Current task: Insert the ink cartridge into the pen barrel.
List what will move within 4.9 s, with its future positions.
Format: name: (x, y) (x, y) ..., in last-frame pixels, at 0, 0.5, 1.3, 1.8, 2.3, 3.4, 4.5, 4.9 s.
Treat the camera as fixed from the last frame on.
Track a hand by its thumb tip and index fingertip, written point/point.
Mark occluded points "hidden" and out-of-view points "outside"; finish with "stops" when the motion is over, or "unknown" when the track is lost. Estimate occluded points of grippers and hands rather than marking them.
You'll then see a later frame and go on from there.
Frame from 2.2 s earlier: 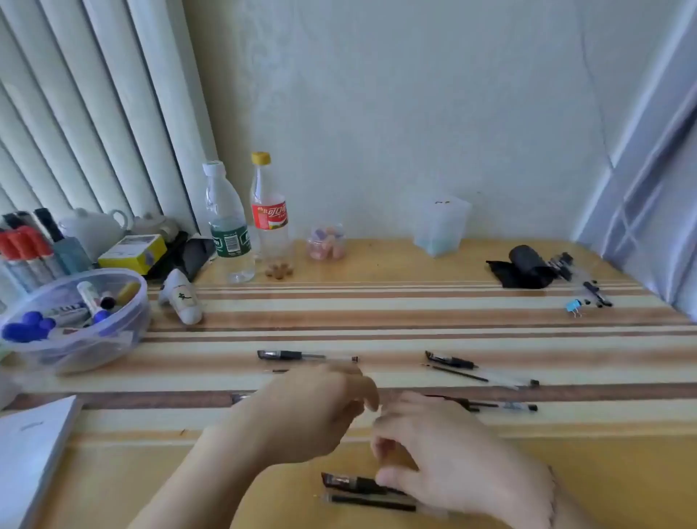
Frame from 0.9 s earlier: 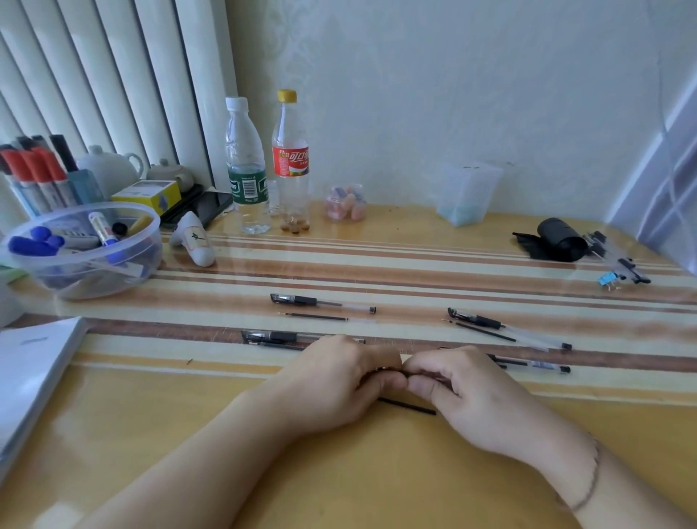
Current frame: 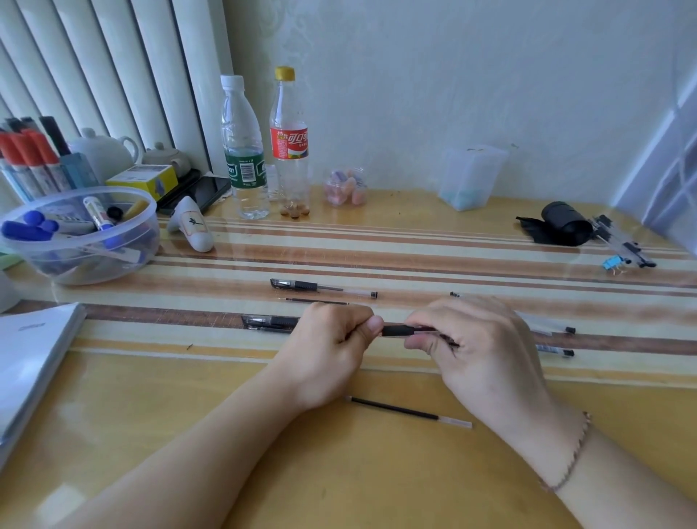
clear gel pen barrel with black grip: (423, 330) (438, 334) (468, 391) (463, 433) (449, 467) (481, 326) (476, 345) (460, 360)
black ink cartridge: hidden (387, 326) (384, 384) (389, 412) stops
black ink cartridge: (407, 411) (407, 411) (407, 411) (407, 445) (400, 467) (380, 317) (385, 332) (405, 351)
clear pen cap with black clip: hidden (344, 323) (315, 349) hidden hidden (323, 318) (331, 327) (356, 348)
left hand: (382, 315)/(348, 345) (371, 308)/(361, 341) (347, 368)/(341, 370) (355, 347)/(349, 343) (378, 356)/(373, 358) (345, 316)/(353, 313) (343, 330)/(350, 328) (380, 347)/(380, 344)
right hand: (404, 337)/(407, 328) (419, 333)/(410, 306) (444, 442)/(456, 414) (461, 463)/(467, 447) (446, 490)/(447, 466) (455, 331)/(433, 320) (432, 336)/(431, 353) (420, 354)/(418, 358)

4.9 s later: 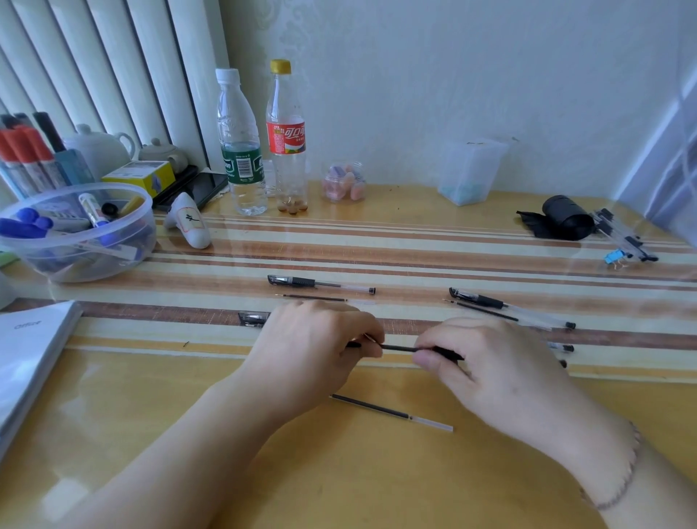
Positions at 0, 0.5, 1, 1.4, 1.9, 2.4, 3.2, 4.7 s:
clear gel pen barrel with black grip: (457, 357) (451, 312) (446, 339) (447, 345) (424, 338) (435, 340) (457, 314) (396, 374)
black ink cartridge: (401, 348) (425, 294) hidden hidden hidden hidden hidden hidden
clear gel pen barrel with black grip: (346, 324) (346, 324) (346, 324) (346, 324) (346, 324) (346, 324) (346, 324) (306, 321)
clear pen cap with black clip: (353, 345) (319, 304) (338, 320) (344, 326) (338, 321) (343, 330) (338, 291) (344, 361)
silver pen tip cone: hidden (363, 297) (380, 318) (383, 332) (376, 325) (376, 332) (397, 300) hidden
left hand: (377, 344)/(377, 341) (376, 303)/(373, 289) (402, 329)/(390, 318) (402, 343)/(391, 336) (396, 336)/(385, 328) (394, 337)/(383, 329) (326, 304)/(356, 293) (299, 314)/(301, 305)
right hand: (417, 350)/(415, 355) (435, 317)/(410, 309) (413, 333)/(397, 323) (411, 352)/(420, 342) (412, 343)/(416, 353) (416, 354)/(425, 345) (438, 320)/(440, 314) (390, 370)/(391, 365)

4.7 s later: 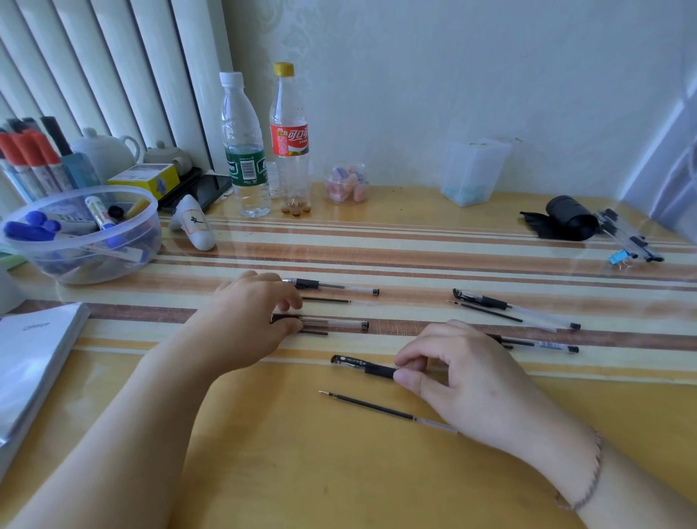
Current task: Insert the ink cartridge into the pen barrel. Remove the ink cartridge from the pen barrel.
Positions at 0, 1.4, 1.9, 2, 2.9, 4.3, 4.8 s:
clear gel pen barrel with black grip: (310, 323) (419, 318) (407, 311) (411, 316) (432, 312) (456, 304) (451, 307)
black ink cartridge: hidden hidden hidden hidden (365, 301) (315, 332) (315, 332)
black ink cartridge: (309, 332) (309, 332) (309, 332) (309, 332) (309, 332) (331, 304) (340, 301)
left hand: (304, 316)/(305, 307) (371, 306)/(357, 327) (356, 289)/(325, 326) (362, 288)/(326, 326) (352, 285)/(349, 319) (302, 296)/(312, 297) (311, 294)/(320, 297)
right hand: (394, 372)/(395, 367) (450, 304)/(451, 342) (428, 315)/(423, 306) (438, 307)/(426, 326) (440, 319)/(435, 314) (465, 309)/(456, 302) (460, 314)/(450, 304)

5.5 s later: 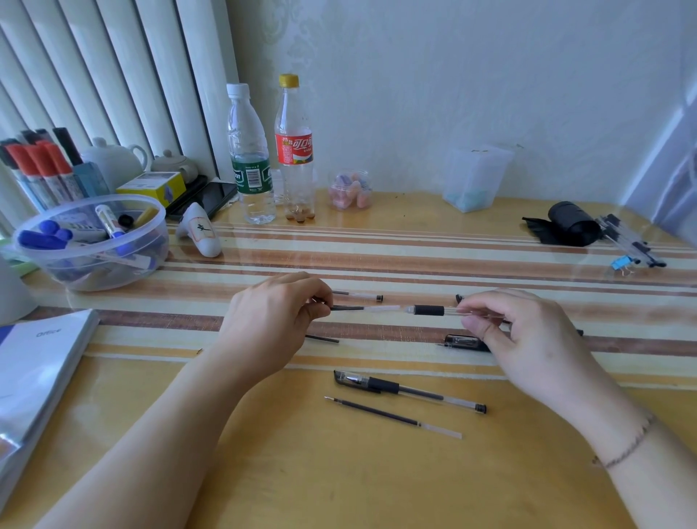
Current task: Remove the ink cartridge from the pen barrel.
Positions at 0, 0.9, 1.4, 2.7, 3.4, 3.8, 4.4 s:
clear gel pen barrel with black grip: (456, 312) (453, 314) (454, 318) (431, 330) (423, 332) (418, 330) (422, 335)
silver pen tip cone: hidden hidden hidden (365, 308) (367, 316) (362, 314) (369, 323)
left hand: (320, 302)/(328, 304) (322, 303)/(329, 306) (321, 303)/(327, 308) (377, 314)/(369, 305) (378, 325)/(370, 316) (374, 323)/(366, 314) (374, 327)/(376, 323)
right hand: (466, 319)/(454, 309) (462, 319)/(453, 310) (465, 324)/(455, 318) (435, 341)/(431, 338) (423, 350)/(432, 353) (429, 331)/(432, 330) (438, 333)/(445, 367)

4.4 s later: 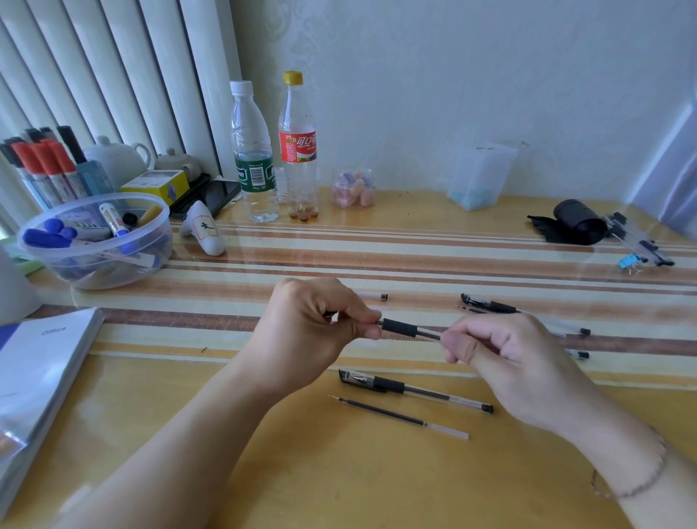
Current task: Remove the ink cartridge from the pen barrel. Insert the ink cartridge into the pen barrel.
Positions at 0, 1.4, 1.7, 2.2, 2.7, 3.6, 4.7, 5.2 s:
clear gel pen barrel with black grip: (430, 335) (433, 324) (432, 328) (355, 297) (325, 325) (301, 318) stops
clear gel pen barrel with black grip: (487, 344) (487, 344) (487, 344) (487, 344) (487, 344) (449, 339) (446, 331) (440, 335)
clear pen cap with black clip: (329, 315) (370, 319) (371, 321) (311, 295) (300, 301) (280, 313) stops
left hand: (379, 326)/(383, 322) (370, 319)/(383, 276) (368, 322)/(387, 293) (326, 289)/(341, 295) (292, 302)/(318, 312) (415, 344)/(412, 319) (398, 310)/(368, 344) (392, 307)/(383, 341)
right hand: (446, 332)/(452, 366) (445, 330)/(438, 330) (445, 332)/(439, 342) (451, 313)/(444, 288) (520, 338)/(526, 338) (445, 334)/(440, 343) (430, 330)/(423, 327) (434, 330)/(419, 327)

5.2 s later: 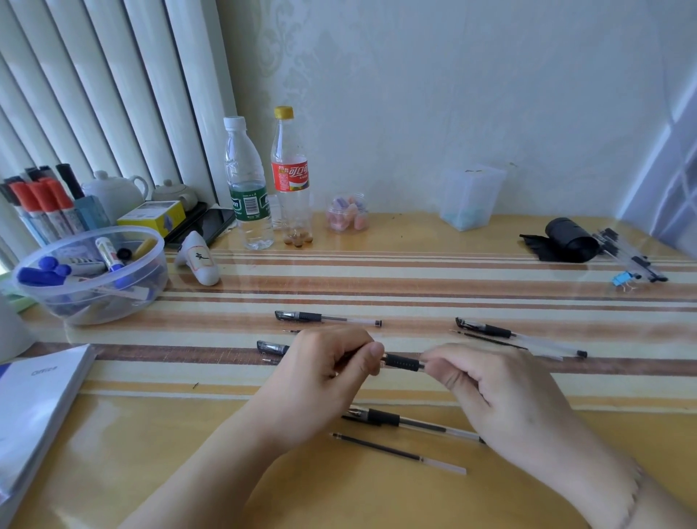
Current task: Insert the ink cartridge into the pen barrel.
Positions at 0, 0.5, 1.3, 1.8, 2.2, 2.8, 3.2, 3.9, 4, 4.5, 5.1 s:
clear gel pen barrel with black grip: (431, 368) (474, 352) (530, 345) (505, 353) (477, 370) (487, 339) (493, 358) (480, 376) (479, 372) (470, 364) (456, 378)
black ink cartridge: hidden (396, 346) (452, 394) (453, 425) stops
black ink cartridge: (503, 378) (503, 378) (493, 353) (461, 355) (421, 377) (399, 346) (397, 350) (410, 371) (416, 359) (421, 342) hidden
left hand: (382, 339)/(375, 374) (353, 336)/(352, 360) (405, 384)/(404, 380) (376, 351)/(378, 344) (386, 374)/(384, 376) (349, 345)/(355, 351) (341, 347)/(352, 354) (370, 360)/(369, 365) (377, 345)/(377, 348) (379, 351)/(375, 339) (406, 375)/(399, 366)
right hand: (423, 364)/(410, 358) (457, 365)/(466, 358) (504, 352)/(511, 363) (473, 354)/(479, 364) (434, 373)/(442, 377) (468, 344)/(439, 318) (457, 351)/(429, 346) (435, 377)/(429, 374) (437, 375)/(429, 374) (438, 364)/(413, 348) (420, 392)/(410, 361)

